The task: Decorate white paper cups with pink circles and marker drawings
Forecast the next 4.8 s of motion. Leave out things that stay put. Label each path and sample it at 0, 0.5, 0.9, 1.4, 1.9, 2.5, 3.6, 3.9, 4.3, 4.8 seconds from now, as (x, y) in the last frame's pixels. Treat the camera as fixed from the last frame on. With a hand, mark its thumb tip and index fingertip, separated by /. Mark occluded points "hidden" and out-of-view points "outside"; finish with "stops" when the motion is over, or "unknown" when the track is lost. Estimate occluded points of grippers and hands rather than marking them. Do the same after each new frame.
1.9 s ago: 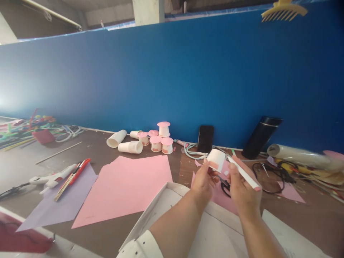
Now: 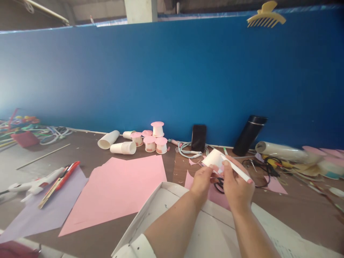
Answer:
white marker with pink end: (236, 169) (236, 169) (236, 169) (235, 169) (235, 169) (234, 169) (233, 169) (233, 170) (233, 170) (245, 168)
right hand: (228, 162)/(225, 158) (228, 162)/(225, 158) (227, 162)/(225, 158) (227, 162)/(224, 159) (226, 162)/(224, 159) (225, 163)/(223, 159) (224, 163)/(222, 160) (224, 163)/(221, 160) (223, 164)/(220, 161) (236, 160)/(239, 156)

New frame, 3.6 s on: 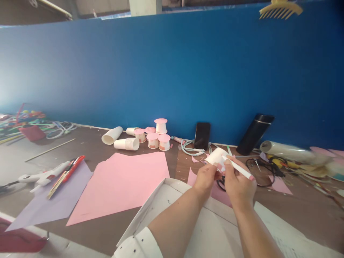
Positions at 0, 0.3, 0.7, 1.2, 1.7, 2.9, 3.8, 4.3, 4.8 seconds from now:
white paper cup: (217, 158) (216, 158) (216, 157) (219, 157) (224, 162) (210, 160) stops
white marker with pink end: (238, 168) (238, 168) (238, 169) (250, 167) (247, 169) (237, 168) stops
left hand: (219, 162)/(221, 169) (219, 162)/(220, 169) (219, 162)/(221, 169) (217, 161)/(219, 165) (222, 165)/(224, 169) (207, 158)/(207, 158) (210, 160)/(211, 161) stops
right hand: (229, 161)/(226, 158) (229, 162)/(225, 159) (228, 162)/(224, 159) (241, 158)/(244, 155) (236, 156)/(235, 155) (224, 160)/(223, 156) stops

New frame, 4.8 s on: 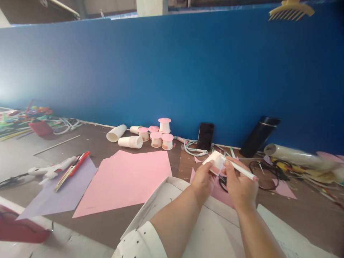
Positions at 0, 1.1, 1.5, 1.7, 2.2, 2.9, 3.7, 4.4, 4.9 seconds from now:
left hand: (214, 160)/(215, 162) (213, 160)/(213, 160) (212, 160)/(213, 158) (212, 160)/(213, 158) (211, 159)/(212, 157) stops

